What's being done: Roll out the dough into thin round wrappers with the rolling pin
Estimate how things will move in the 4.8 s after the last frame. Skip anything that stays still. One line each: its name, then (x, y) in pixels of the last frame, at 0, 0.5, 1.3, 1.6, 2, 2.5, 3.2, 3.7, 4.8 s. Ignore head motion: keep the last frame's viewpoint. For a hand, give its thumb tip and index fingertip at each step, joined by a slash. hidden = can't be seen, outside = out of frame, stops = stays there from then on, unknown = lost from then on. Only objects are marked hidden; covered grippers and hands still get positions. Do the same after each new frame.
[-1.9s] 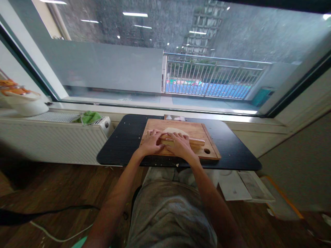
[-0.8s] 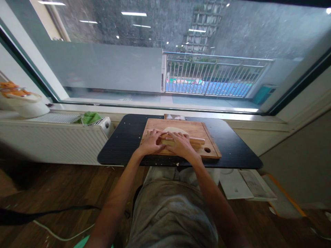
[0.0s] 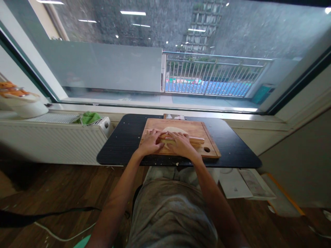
right hand: (167, 144)/(166, 132) (167, 142)/(166, 133) (165, 143)/(164, 133) (165, 142)/(163, 133) (169, 142)/(164, 133) (165, 141)/(163, 134) (166, 143)/(163, 133) (166, 142)/(163, 133) (183, 147)/(177, 136)

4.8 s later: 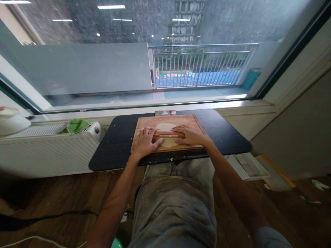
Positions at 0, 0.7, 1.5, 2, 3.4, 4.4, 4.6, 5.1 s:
wooden rolling pin with red label: (169, 135) (172, 135) (171, 135) (171, 135) (171, 135) (171, 128) (171, 127) (171, 125)
left hand: (161, 139)/(159, 130) (171, 142)/(162, 128) (171, 142)/(162, 129) (172, 144)/(163, 130) (168, 137)/(163, 130) (162, 122)/(163, 120) (162, 119)/(162, 116) (159, 117)/(158, 116)
right hand: (177, 142)/(170, 131) (174, 144)/(169, 132) (173, 145)/(169, 132) (175, 144)/(169, 132) (172, 145)/(168, 133) (179, 122)/(175, 116) (179, 112)/(180, 113) (181, 110)/(180, 112)

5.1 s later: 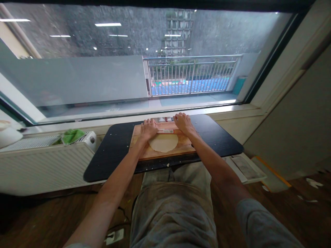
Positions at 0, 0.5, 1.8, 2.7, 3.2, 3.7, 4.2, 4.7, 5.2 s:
wooden rolling pin with red label: (167, 131) (167, 133) (164, 135) (164, 137) (163, 133) (164, 137) (165, 138) (163, 147) (163, 139)
left hand: (155, 124)/(154, 123) (157, 129)/(154, 132) (155, 132)/(152, 134) (155, 133)/(151, 136) (155, 130)/(153, 132) (154, 134)/(151, 137) (154, 134)/(151, 137) (150, 143)/(147, 145) (150, 134)/(146, 138)
right hand: (175, 116)/(175, 118) (174, 126)/(176, 129) (170, 128)/(172, 130) (169, 130)/(171, 132) (168, 124)/(169, 126) (168, 130)/(169, 132) (176, 129)/(178, 133) (175, 137)/(176, 139) (175, 131)/(176, 133)

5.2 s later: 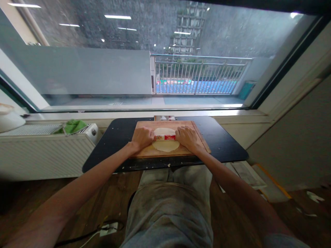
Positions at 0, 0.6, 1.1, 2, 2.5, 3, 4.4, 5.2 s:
wooden rolling pin with red label: (165, 138) (165, 129) (164, 135) (165, 131) (165, 128) (165, 139) stops
left hand: (152, 131)/(148, 135) (153, 124)/(150, 128) (153, 130)/(150, 135) (154, 126)/(150, 130) (155, 123)/(151, 126) (154, 133)/(150, 137) (154, 132)/(149, 137) (154, 135)/(149, 139)
right hand: (178, 130)/(179, 132) (176, 123)/(177, 126) unknown

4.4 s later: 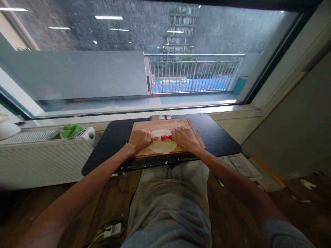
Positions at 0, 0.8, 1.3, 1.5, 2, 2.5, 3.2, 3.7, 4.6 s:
wooden rolling pin with red label: (162, 138) (162, 140) (163, 141) (163, 143) (163, 139) (162, 136) (183, 124) (181, 121) (172, 127)
left hand: (150, 133)/(147, 138) (151, 136)/(147, 140) (151, 137)/(147, 141) (151, 140)/(147, 144) (151, 133)/(148, 138) (152, 128)/(150, 132) (161, 135)/(156, 132) (161, 131)/(158, 129) (151, 155)/(152, 143)
right hand: (176, 134)/(175, 136) (176, 134)/(175, 136) (176, 135)/(175, 137) (176, 137)/(175, 139) (175, 132)/(175, 133) (167, 140)/(166, 133) (188, 128)/(188, 123) (186, 125)/(185, 122) (176, 131)/(176, 129)

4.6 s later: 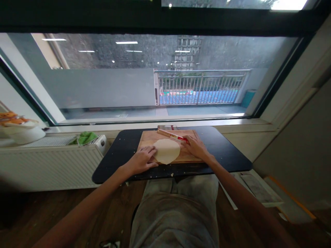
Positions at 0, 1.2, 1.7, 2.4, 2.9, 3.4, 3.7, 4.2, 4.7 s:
wooden rolling pin with red label: (178, 138) (167, 143) (167, 143) (169, 150) (168, 147) (168, 153) (168, 150) (168, 148) (167, 148)
left hand: (157, 164)/(158, 152) (151, 135)/(153, 136) (156, 135)/(157, 132) (156, 146)/(158, 140) (157, 139)/(156, 132) (157, 150)/(157, 144) (157, 145)/(156, 137) (157, 144)/(155, 139) (156, 145)/(155, 141)
right hand: (182, 142)/(182, 139) (173, 145)/(170, 140) (180, 138)/(177, 136) (183, 147)/(181, 141) (182, 141)/(181, 136) (183, 150)/(185, 143) (181, 144)/(184, 137) (182, 143)/(181, 139) (180, 141)/(178, 138)

